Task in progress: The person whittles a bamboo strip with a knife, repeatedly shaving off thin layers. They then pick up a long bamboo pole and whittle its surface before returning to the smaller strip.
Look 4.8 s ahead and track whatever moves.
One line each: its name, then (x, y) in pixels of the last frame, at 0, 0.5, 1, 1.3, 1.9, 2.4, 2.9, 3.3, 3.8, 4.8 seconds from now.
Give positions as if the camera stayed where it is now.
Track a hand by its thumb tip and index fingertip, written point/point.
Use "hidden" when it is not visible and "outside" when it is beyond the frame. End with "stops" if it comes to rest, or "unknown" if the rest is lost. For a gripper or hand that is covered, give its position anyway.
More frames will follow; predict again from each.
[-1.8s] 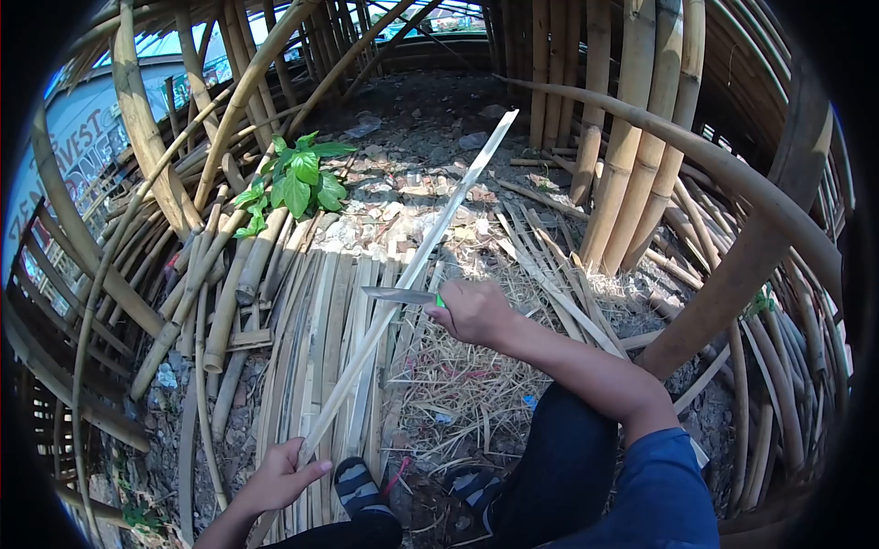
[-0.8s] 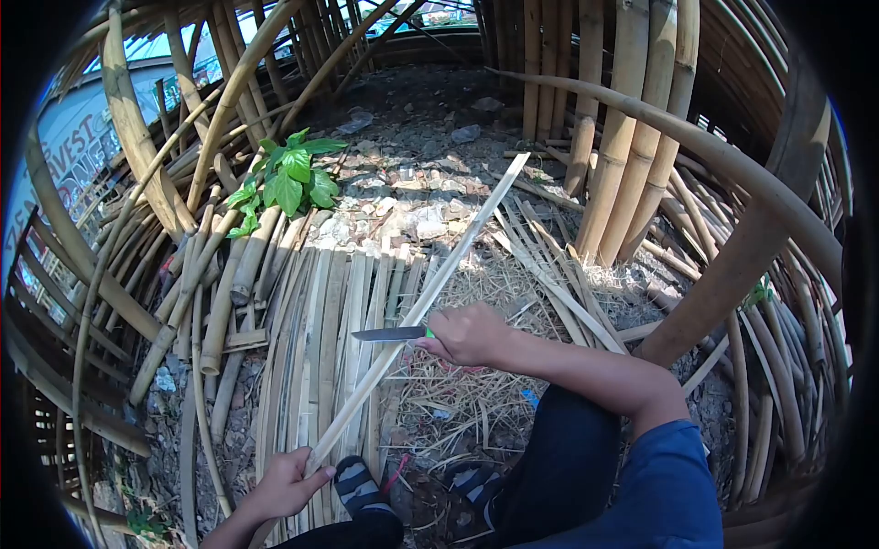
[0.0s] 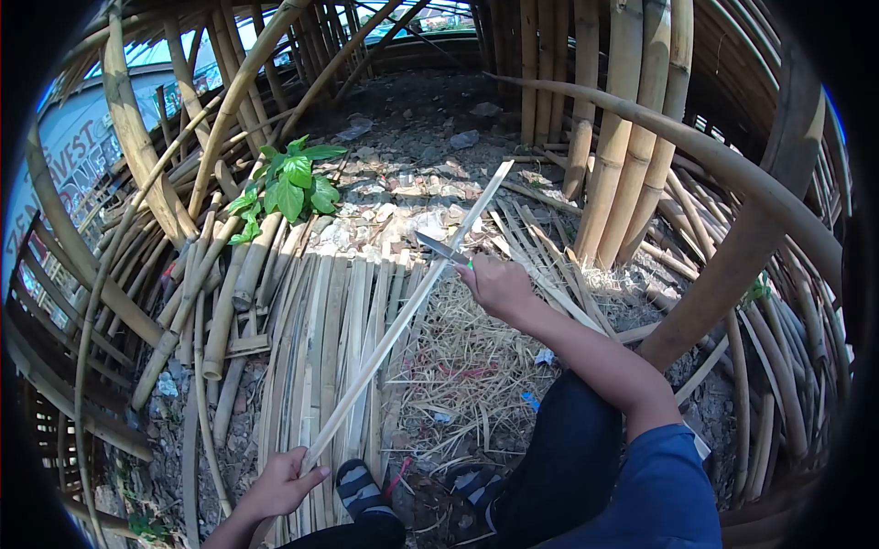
green-handled knife: (453, 255) (461, 250) (451, 274) (461, 256) (434, 278) (468, 248) (501, 239) (542, 223) (588, 211) (435, 238)
long pale bamboo strip: (405, 316) (406, 324) (409, 331) (401, 329) (412, 325) (398, 325) (396, 325) (399, 317) (459, 319) (329, 371)
left hand: (328, 469)/(309, 478) (327, 473)/(313, 477) (331, 471)/(312, 477) (328, 475)/(307, 484) (327, 460)/(316, 476) (319, 457)/(307, 475) (317, 458)/(305, 475) (317, 459)/(300, 468) (322, 465)/(295, 467) (332, 374)/(340, 395)
right hand: (456, 270)/(480, 272) (464, 264)/(489, 267) (465, 278)/(469, 304) (466, 269)/(487, 266) (457, 279)/(465, 294) (472, 247)/(475, 272) (504, 243)/(516, 258) (529, 221)/(525, 243) (549, 213)/(555, 219) (428, 249)/(432, 285)

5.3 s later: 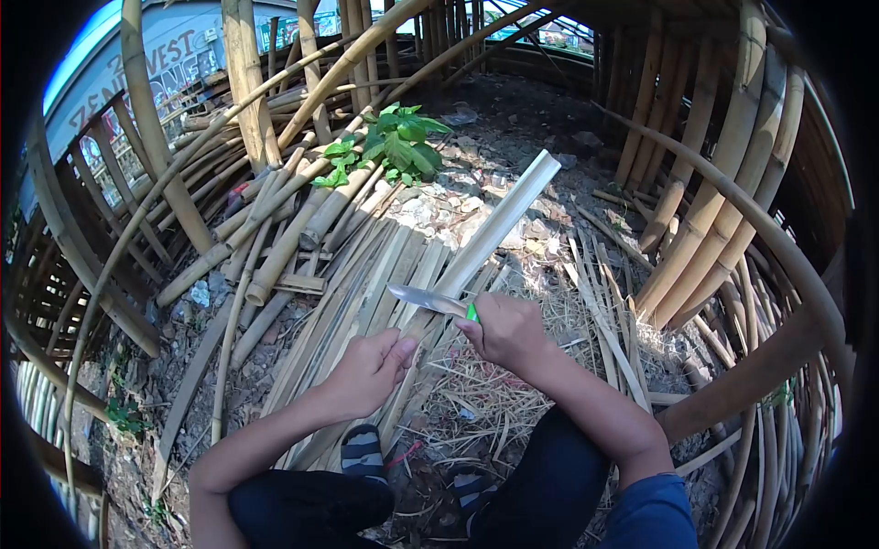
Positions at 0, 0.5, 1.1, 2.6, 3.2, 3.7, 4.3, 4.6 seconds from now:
green-handled knife: (446, 306) (450, 311) (540, 256) (451, 296) (572, 254) (438, 300) (460, 298) (587, 248)
long pale bamboo strip: (408, 340) (404, 344) (380, 368) (373, 354) (347, 350) (379, 346) (374, 355) (340, 353)
left hand: (412, 342)/(400, 368) (408, 348)/(393, 377) (389, 363)/(382, 390) (387, 360)/(377, 360) (364, 352)/(351, 355) (394, 348)/(380, 353) (391, 355)/(375, 361) (356, 351)/(342, 358)
right hand: (453, 319)/(482, 315) (456, 324)/(495, 317) (546, 267)/(564, 274) (456, 310)/(480, 316) (569, 259)/(570, 281) (448, 314)/(472, 320) (469, 307)/(500, 308) (585, 257)/(585, 279)

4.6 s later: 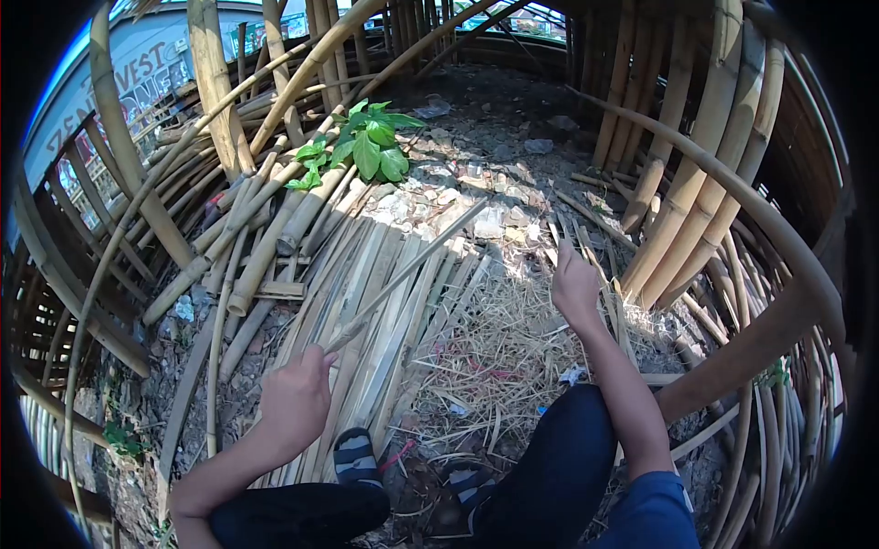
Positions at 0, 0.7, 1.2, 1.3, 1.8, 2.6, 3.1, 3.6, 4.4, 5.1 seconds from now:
green-handled knife: (564, 233) (454, 257) (554, 236) (570, 229) (452, 348) (453, 392) (432, 382) (408, 390) (378, 387) (332, 252)
long pale bamboo strip: (315, 362) (352, 368) (314, 354) (306, 358) (163, 291) (78, 319) (69, 326) (75, 318) (101, 301) (184, 187)
left hand: (330, 358)/(317, 367) (366, 360)/(351, 375) (330, 347)/(323, 364) (331, 344)/(319, 359) (317, 348)/(293, 348) (51, 347)/(69, 300) (44, 358)/(59, 346) (62, 337)/(71, 319) (96, 312)/(115, 270) (186, 267)/(223, 269)
right hand: (563, 243)/(565, 265) (458, 276)/(483, 289) (558, 239)/(563, 268) (555, 226)/(561, 257) (438, 368)/(452, 356) (427, 410)/(452, 406) (409, 414)/(447, 411) (403, 436)/(421, 436) (338, 400)/(360, 390) (329, 283)/(363, 294)

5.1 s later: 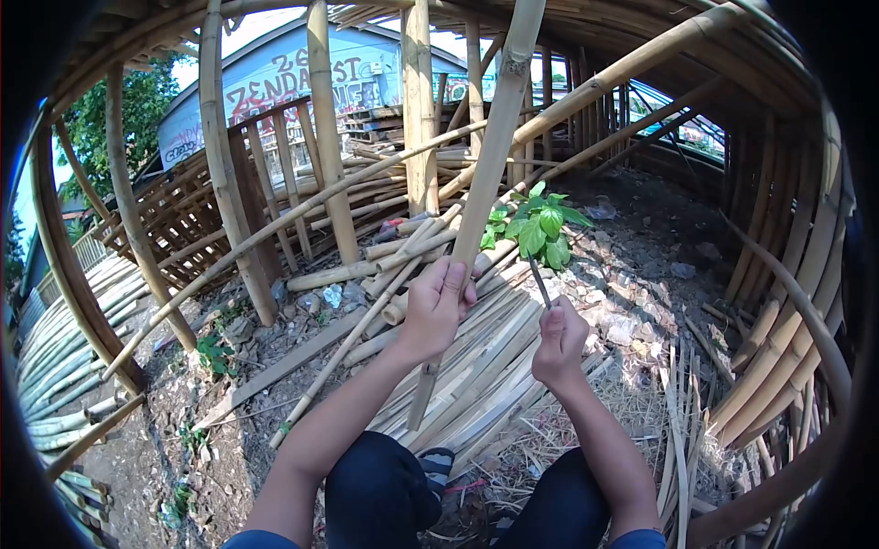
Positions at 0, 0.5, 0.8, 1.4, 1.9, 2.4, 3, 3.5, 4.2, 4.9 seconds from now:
green-handled knife: (544, 294) (501, 305) (508, 316) (557, 291) (504, 326) (549, 310) (560, 316) (559, 300) (558, 316) (556, 305)
long pale bamboo strip: (474, 220) (539, 254) (546, 268) (536, 274) (543, 284) (536, 287) (537, 296) (525, 282) (538, 314) (531, 300)
left hand: (459, 263)/(476, 276) (494, 304)/(490, 328) (500, 314)/(493, 338) (487, 318)/(482, 342) (493, 326)/(489, 349) (484, 330)/(478, 354) (474, 341)/(466, 365) (460, 334)/(455, 359) (477, 353)/(461, 375) (451, 348)/(440, 372)
right hand: (542, 308)/(547, 326) (497, 314)/(531, 313) (503, 325)/(543, 324) (551, 302)/(568, 319) (503, 335)/(539, 335) (546, 317)/(575, 325) (555, 321)/(589, 328) (557, 306)/(572, 327) (555, 321)/(582, 326) (566, 315)/(568, 348)

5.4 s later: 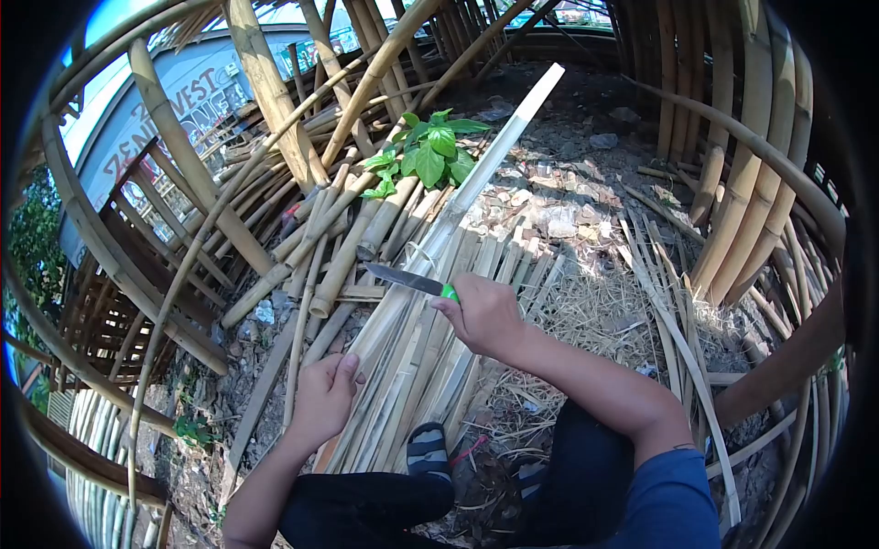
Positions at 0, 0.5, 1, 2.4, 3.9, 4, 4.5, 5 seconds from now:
green-handled knife: (423, 284) (422, 279) (458, 243) (465, 245) (488, 231) (485, 224) (446, 276) (472, 238)
long pale bamboo strip: (427, 254) (430, 268) (428, 266) (431, 276) (425, 271) (428, 274) (437, 270) (423, 272)
left hand: (352, 355)/(359, 383) (361, 354)/(366, 379) (359, 351)/(366, 374) (364, 349)/(365, 370) (358, 352)/(363, 370) (358, 355)/(364, 372) (372, 353)/(368, 371) (373, 356)/(358, 376)
right hand: (432, 303)/(457, 297) (432, 299)/(466, 287) (463, 265)/(489, 267) (473, 262)/(494, 266) (490, 241)/(495, 274) (496, 235)/(494, 272) (454, 289)/(472, 291) (475, 261)/(496, 261)

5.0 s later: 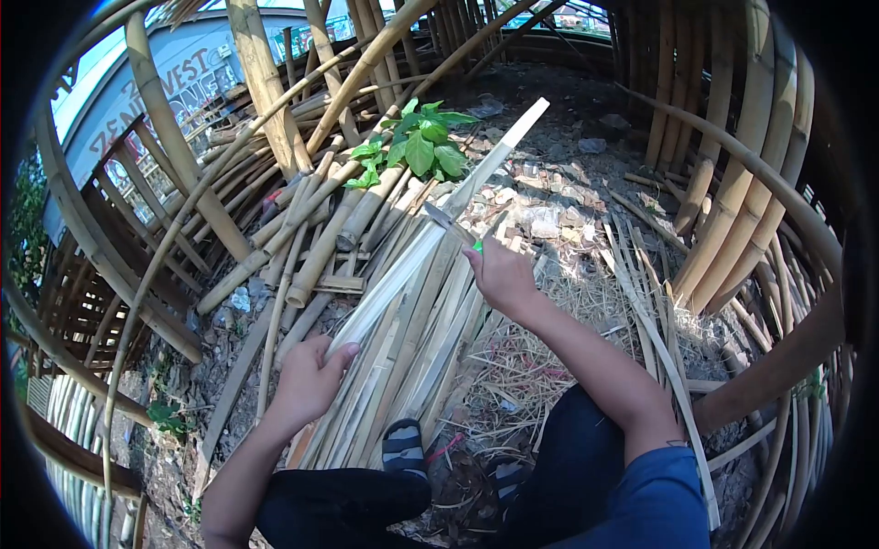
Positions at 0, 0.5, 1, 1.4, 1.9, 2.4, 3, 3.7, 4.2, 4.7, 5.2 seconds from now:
green-handled knife: (460, 232) (429, 327) (449, 243) (466, 232) (474, 233) (473, 225) (474, 220) (432, 283) (481, 226) (500, 209) (497, 247)
long pale bamboo strip: (408, 264) (414, 256) (415, 264) (417, 254) (426, 256) (422, 255) (424, 252) (416, 258) (429, 262) (430, 257) (454, 270)
left hand: (352, 350)/(336, 371) (351, 348)/(344, 372) (356, 348)/(344, 371) (355, 342)/(348, 361) (355, 348)/(351, 367) (351, 349)/(349, 371) (350, 350)/(350, 371) (352, 345)/(350, 364) (355, 350)/(355, 368) (358, 345)/(359, 365) (362, 354)/(367, 379)
right hand: (462, 255)/(482, 257) (445, 322)/(468, 301) (459, 266)/(468, 284) (471, 247)/(479, 253) (473, 251)/(497, 254) (467, 265)/(492, 260) (467, 266)/(489, 265) (439, 302)/(463, 294) (482, 240)/(503, 250) (516, 224)/(517, 247) (500, 253)/(530, 250)

